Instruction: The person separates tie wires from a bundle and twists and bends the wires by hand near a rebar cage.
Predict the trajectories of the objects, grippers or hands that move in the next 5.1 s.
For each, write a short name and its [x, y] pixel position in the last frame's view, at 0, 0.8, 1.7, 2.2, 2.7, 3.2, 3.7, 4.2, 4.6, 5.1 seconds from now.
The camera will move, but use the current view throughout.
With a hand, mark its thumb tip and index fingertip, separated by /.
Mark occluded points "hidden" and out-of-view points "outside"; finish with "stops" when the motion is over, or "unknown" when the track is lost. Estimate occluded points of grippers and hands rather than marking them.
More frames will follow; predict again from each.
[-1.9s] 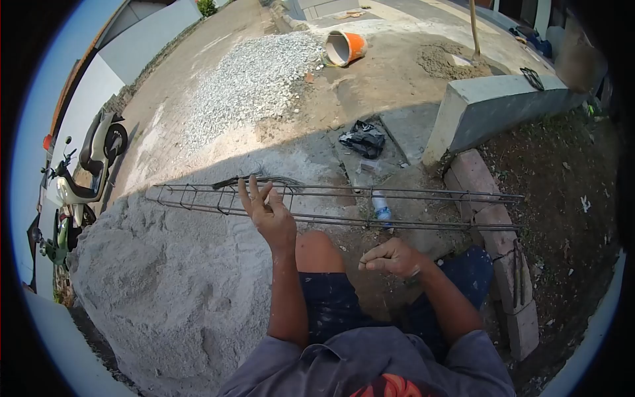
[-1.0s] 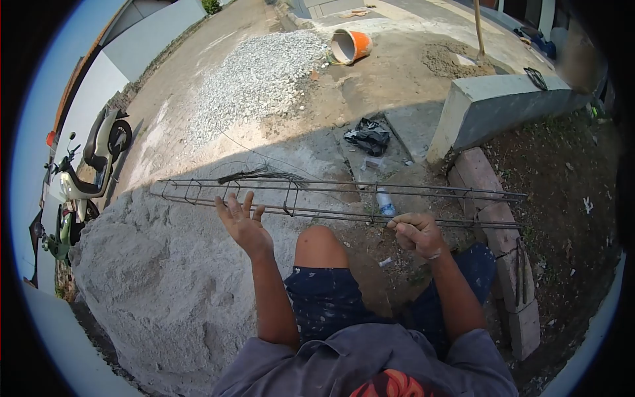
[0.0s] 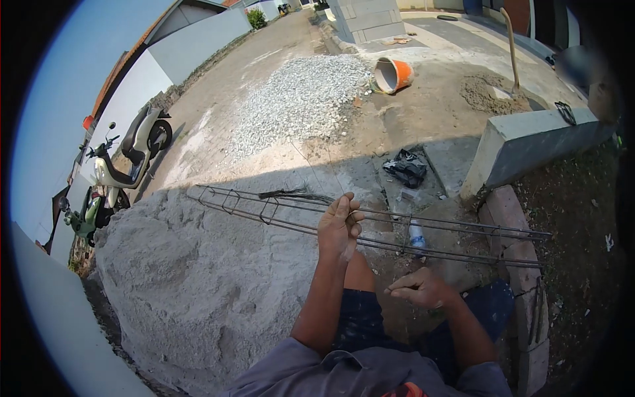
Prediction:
long thin tie wire: [355, 238] [337, 251] [333, 237] [326, 245] [322, 259] [362, 242] [364, 249] [448, 233] [468, 326] [455, 319]
left hand: [342, 200]/[350, 196] [313, 206]/[319, 204] [275, 218]/[280, 209] [265, 218]/[269, 209] [252, 223]/[256, 214] [318, 218]/[326, 209] [326, 212]/[333, 206] [400, 235]/[405, 218] [480, 358]/[484, 356] [422, 228]/[427, 225]
right hand: [403, 284]/[397, 284] [389, 292]/[385, 291] [401, 271]/[400, 264] [400, 276]/[394, 268] [393, 289]/[387, 285] [395, 261]/[393, 256] [392, 276]/[388, 267] [466, 242]/[459, 237] [558, 297]/[557, 294] [555, 318]/[564, 316]

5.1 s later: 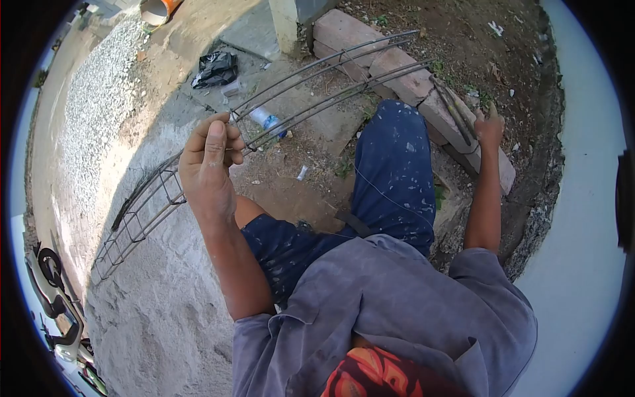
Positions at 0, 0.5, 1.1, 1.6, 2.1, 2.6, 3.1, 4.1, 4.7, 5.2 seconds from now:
long thin tie wire: [362, 179] [310, 135] [203, 167] [230, 79] [272, 105] [251, 96] [260, 111] [297, 99] [312, 96] [342, 111]
left hand: [213, 126]/[223, 115] [293, 121]/[301, 120] [80, 227]/[74, 220] [145, 128]/[159, 121] [277, 126]/[285, 126] [248, 135]/[262, 124] [266, 133]/[281, 130] [232, 137]/[245, 136] [240, 139]/[248, 162] [298, 167]/[311, 164]
right hand: [483, 111]/[493, 105] [331, 170]/[323, 150] [368, 126]/[346, 117] [320, 42]/[298, 40] [288, 104]/[279, 90] [279, 61]/[277, 36] [263, 77]/[257, 73] [389, 11]/[386, 7] [404, 15]/[401, 12] [415, 18]/[413, 13]

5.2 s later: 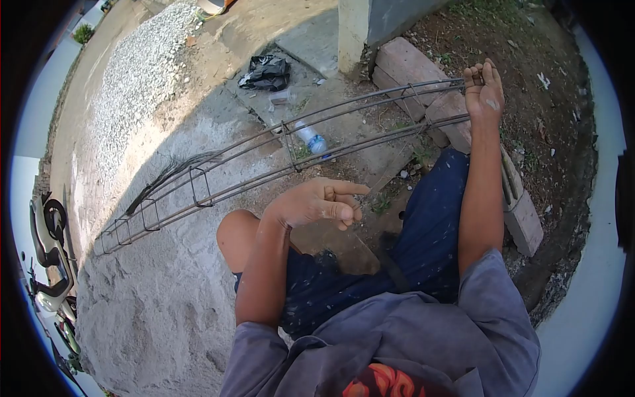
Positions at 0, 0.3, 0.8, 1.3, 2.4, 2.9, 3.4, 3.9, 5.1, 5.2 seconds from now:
long thin tie wire: [407, 154] [407, 166] [326, 135] [317, 142] [263, 157] [263, 158] [250, 164] [250, 164] [245, 186] [252, 190]
left hand: [355, 207]/[365, 205] [375, 225]/[376, 225] [334, 154]/[345, 155] [299, 137]/[308, 134] [205, 145]/[207, 124] [196, 151]/[197, 132] [185, 156]/[182, 139] [186, 155]/[183, 140] [186, 154]/[191, 143] [187, 154]/[193, 143]
right hand: [488, 67]/[486, 61] [488, 67]/[485, 61] [351, 125]/[343, 103] [331, 141]/[324, 135] [319, 165]/[316, 158] [327, 154]/[324, 149] [317, 162]/[307, 163] [318, 167]/[314, 172] [328, 208]/[320, 209] [336, 226]/[333, 218]

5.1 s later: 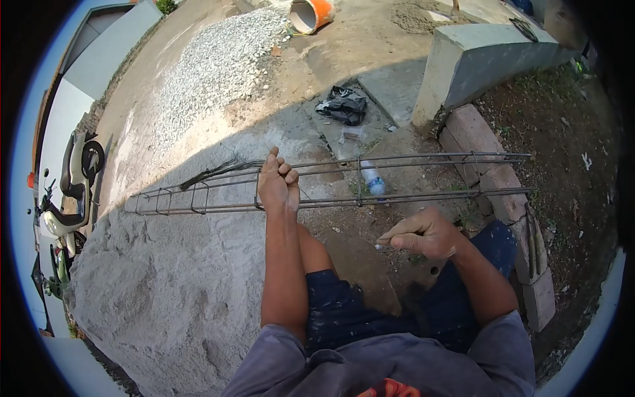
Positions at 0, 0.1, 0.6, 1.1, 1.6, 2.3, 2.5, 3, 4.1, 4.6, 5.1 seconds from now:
long thin tie wire: [322, 203] [324, 209] [320, 214] [321, 210] [328, 199] [341, 174] [340, 173] [340, 172] [345, 169] [341, 171] [348, 167]
left hand: [269, 156]/[275, 149] [270, 157]/[276, 149] [262, 157]/[272, 151] [259, 157]/[265, 151] [252, 160]/[253, 156] [248, 161]/[250, 153] [260, 158]/[266, 150] [248, 159]/[258, 154] [279, 153]/[280, 145] [274, 152]/[279, 145] [328, 157]/[336, 149]
right hand: [395, 241]/[386, 241] [389, 260]/[386, 253] [393, 275]/[382, 270] [407, 250]/[394, 249] [423, 233]/[411, 225] [448, 188]/[442, 181] [441, 192]/[435, 185] [451, 187]/[444, 178] [442, 194]/[437, 189] [434, 194]/[428, 188] [407, 199]/[404, 195]

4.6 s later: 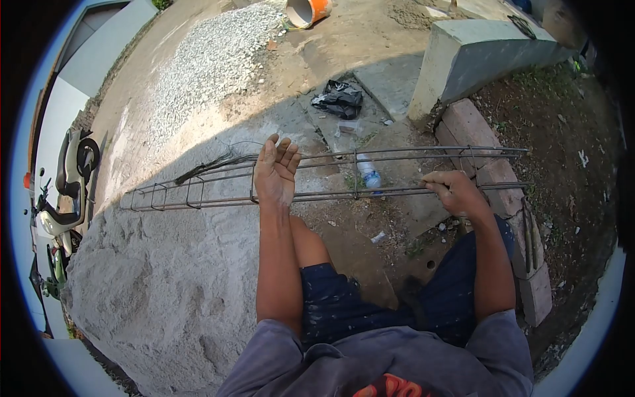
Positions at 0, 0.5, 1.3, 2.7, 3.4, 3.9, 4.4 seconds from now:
left hand: [270, 145]/[275, 137] [325, 148]/[333, 141] [329, 150]/[336, 142] [314, 148]/[318, 138] [350, 153]/[359, 154] [340, 151]/[349, 152] [314, 147]/[326, 145]
right hand: [431, 186]/[425, 181] [405, 192]/[401, 187] [385, 192]/[382, 192] [374, 197]/[364, 193] [381, 200]/[374, 199] [383, 202]/[384, 191] [375, 203]/[371, 197]

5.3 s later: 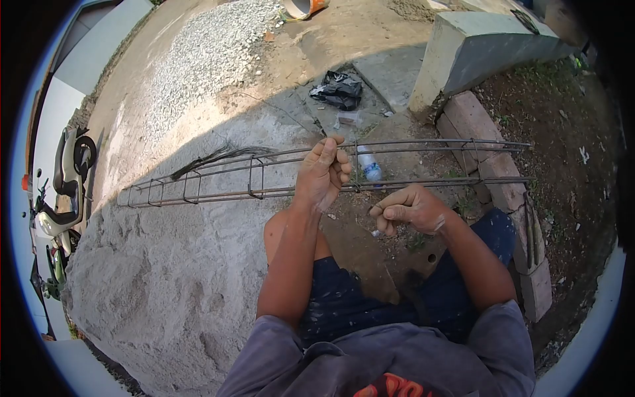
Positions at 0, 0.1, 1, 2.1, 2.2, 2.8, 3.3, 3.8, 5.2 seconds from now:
long thin tie wire: [337, 154] [339, 155] [336, 153] [338, 155] [338, 155] [329, 152] [339, 150] [337, 150] [317, 158]
left hand: [328, 141]/[340, 139] [329, 141]/[343, 139] [337, 145]/[347, 146] [336, 144]/[346, 140] [332, 143]/[343, 139] [319, 139]/[328, 134] [337, 141]/[346, 139] [330, 141]/[339, 136] [288, 135]/[292, 126]
right hand: [384, 213]/[376, 214] [387, 220]/[376, 222] [375, 210]/[382, 209] [372, 212]/[366, 215] [370, 213]/[363, 216] [376, 195]/[371, 191] [378, 186]/[373, 181] [381, 186]/[377, 180] [386, 196]/[376, 191]

